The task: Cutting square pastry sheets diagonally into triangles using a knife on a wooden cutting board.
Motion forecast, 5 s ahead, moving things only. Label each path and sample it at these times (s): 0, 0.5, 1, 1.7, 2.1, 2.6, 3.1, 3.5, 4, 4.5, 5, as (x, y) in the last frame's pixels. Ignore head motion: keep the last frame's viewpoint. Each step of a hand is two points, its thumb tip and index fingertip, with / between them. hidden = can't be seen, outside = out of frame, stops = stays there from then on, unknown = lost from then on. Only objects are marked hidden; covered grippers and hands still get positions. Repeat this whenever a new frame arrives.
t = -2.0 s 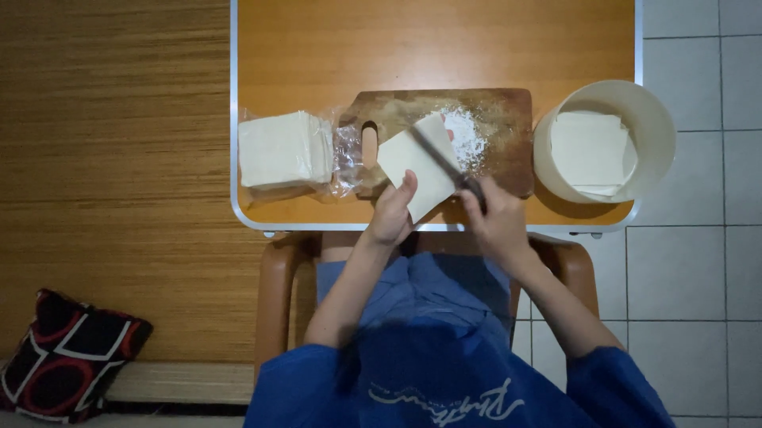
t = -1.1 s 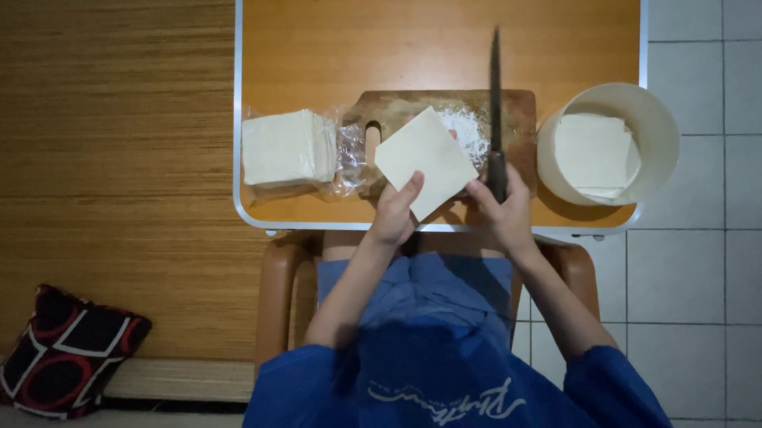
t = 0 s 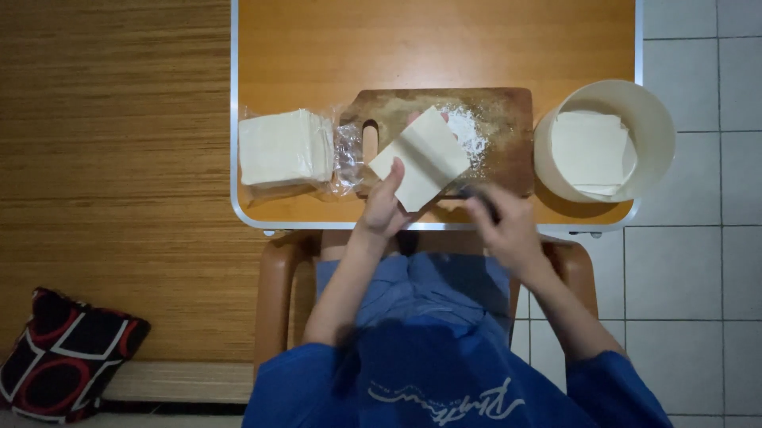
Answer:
black-handled kitchen knife: (448, 174) (442, 155) (444, 152) (425, 168) (450, 145) (443, 152) (455, 144) (425, 173) (439, 162) (446, 144) (446, 144)
left hand: (397, 157)/(426, 146) (399, 156)/(428, 141) (402, 160)/(429, 142) (411, 155)/(437, 141) (414, 161)/(435, 146) (407, 164)/(430, 150) (404, 161)/(420, 140) (397, 147)/(429, 115) (412, 155)/(440, 119) (417, 143)/(453, 133) (415, 148)/(451, 141)
right hand: (457, 200)/(460, 195) (456, 190)/(462, 180) (458, 187)/(458, 182) (439, 201)/(446, 188) (462, 183)/(466, 176) (457, 186)/(465, 178) (468, 186)/(471, 191) (443, 204)/(451, 207) (450, 195)/(458, 194) (456, 183)/(464, 179) (460, 182)/(467, 184)

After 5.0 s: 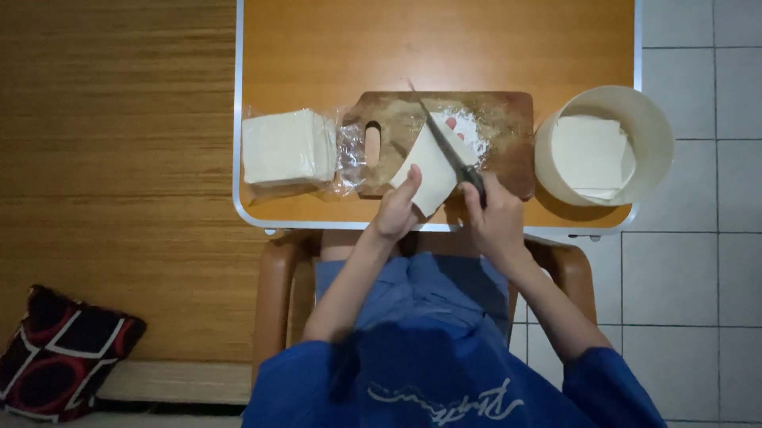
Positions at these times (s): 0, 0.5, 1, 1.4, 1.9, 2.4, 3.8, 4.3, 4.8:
black-handled kitchen knife: (449, 147) (446, 157) (450, 167) (424, 173) (426, 176) (437, 175) (436, 168) (442, 157) (441, 151)
left hand: (420, 150)/(455, 144) (419, 149)/(455, 144) (406, 162)/(438, 153) (403, 137)/(446, 125) (406, 157)/(444, 133) (412, 157)/(446, 141) (405, 147)/(439, 132) (410, 148)/(443, 133) (412, 152)/(443, 139)
right hand: (462, 185)/(469, 187) (462, 190)/(469, 193) (459, 193)/(460, 195) (445, 207)/(450, 201) (442, 211)/(452, 202) (447, 204)/(456, 195) (445, 196)/(453, 192) (450, 187)/(458, 178) (450, 187)/(459, 184)

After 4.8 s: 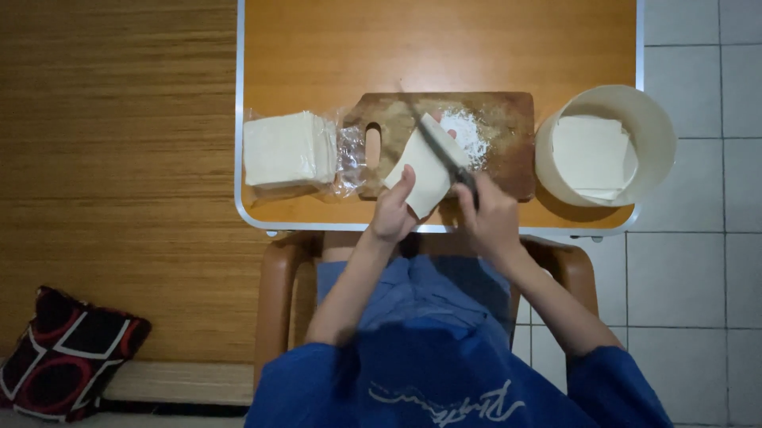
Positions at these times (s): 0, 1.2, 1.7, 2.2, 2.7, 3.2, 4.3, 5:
black-handled kitchen knife: (442, 152) (458, 145) (437, 171) (451, 149) (453, 155) (446, 162) (438, 176) (444, 163)
left hand: (412, 153)/(443, 141) (396, 162)/(432, 146) (401, 141)/(439, 129) (408, 143)/(445, 134) (407, 159)/(439, 149) (400, 160)/(436, 151) (388, 160)/(427, 123) (392, 161)/(429, 141)
right hand: (450, 187)/(460, 185) (471, 179)/(474, 185) (445, 198)/(456, 202) (465, 184)/(469, 184) (465, 185)/(470, 189) (457, 190)/(465, 185) (448, 208)/(455, 201) (450, 196)/(460, 194)

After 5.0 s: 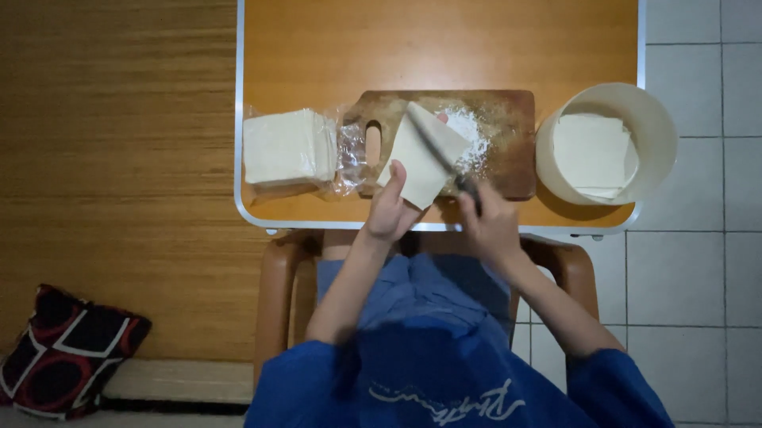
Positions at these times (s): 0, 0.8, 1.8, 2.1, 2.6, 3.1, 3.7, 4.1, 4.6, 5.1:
black-handled kitchen knife: (444, 162) (439, 167) (436, 170) (434, 159) (438, 149) (446, 150) (433, 157) (446, 146) (446, 152) (469, 131)
left hand: (392, 160)/(429, 140) (395, 155)/(432, 136) (405, 156)/(427, 119) (394, 159)/(432, 144) (398, 152)/(439, 138) (394, 154)/(434, 139) (397, 153)/(431, 128) (399, 145)/(440, 132) (409, 157)/(422, 115) (402, 159)/(418, 127)
right hand: (450, 194)/(460, 193) (450, 196)/(458, 190) (446, 198)/(453, 202) (445, 192)/(454, 188) (452, 184)/(458, 185) (461, 183)/(465, 189) (445, 190)/(456, 188) (461, 181)/(466, 184) (454, 183)/(462, 183) (484, 169)/(483, 175)

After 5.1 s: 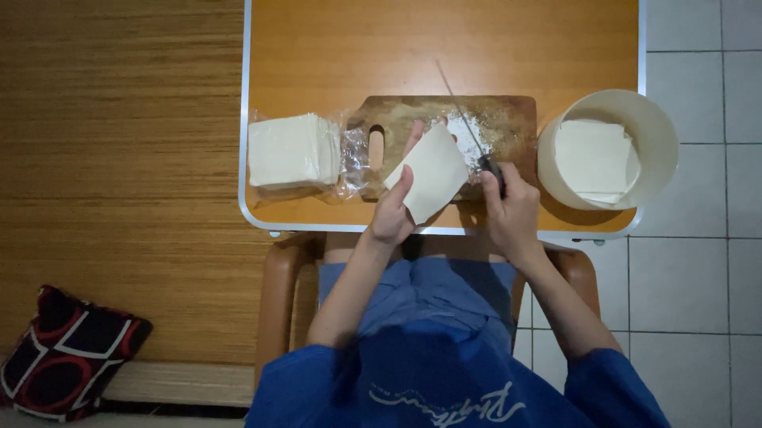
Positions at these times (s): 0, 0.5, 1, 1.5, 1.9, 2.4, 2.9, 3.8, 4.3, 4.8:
black-handled kitchen knife: (472, 133) (436, 177) (444, 168) (495, 108) (505, 90) (434, 175) (437, 168) (431, 170) (440, 160) (449, 153)
square pastry sheet: (429, 172) (428, 165) (427, 162) (428, 158) (426, 172) (409, 160) stops
left hand: (405, 161)/(421, 129) (404, 161)/(436, 147) (407, 153)/(443, 139) (395, 164)/(431, 147) (363, 169)/(424, 126) (384, 136)/(431, 134) (388, 155)/(421, 137) (387, 149)/(426, 128) (381, 148)/(419, 114) (387, 149)/(429, 133)
right hand: (487, 171)/(486, 177) (452, 207)/(456, 207) (453, 199)/(462, 203) (468, 170)/(474, 177) (457, 164)/(483, 158) (449, 199)/(448, 196) (455, 197)/(459, 195) (445, 199)/(453, 198) (449, 194)/(461, 201) (463, 188)/(470, 190)

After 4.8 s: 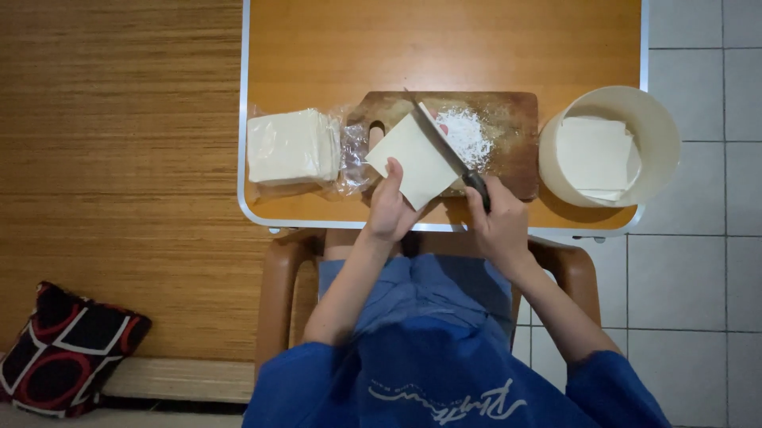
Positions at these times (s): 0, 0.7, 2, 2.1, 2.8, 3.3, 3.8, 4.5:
black-handled kitchen knife: (449, 152) (495, 110) (431, 173) (430, 175) (437, 169) (446, 160) (446, 162) (456, 147)
left hand: (387, 149)/(429, 133) (384, 151)/(424, 131) (390, 155)/(427, 136) (390, 154)/(428, 136) (401, 149)/(437, 129) (402, 148)/(437, 126) (404, 159)/(434, 139) (408, 165)/(432, 146)
right hand: (464, 187)/(471, 190) (451, 183)/(472, 183) (448, 214)/(462, 216) (450, 211)/(463, 205) (449, 208)/(463, 208) (457, 198)/(468, 197) (460, 200)/(469, 197) (469, 186)/(478, 186)

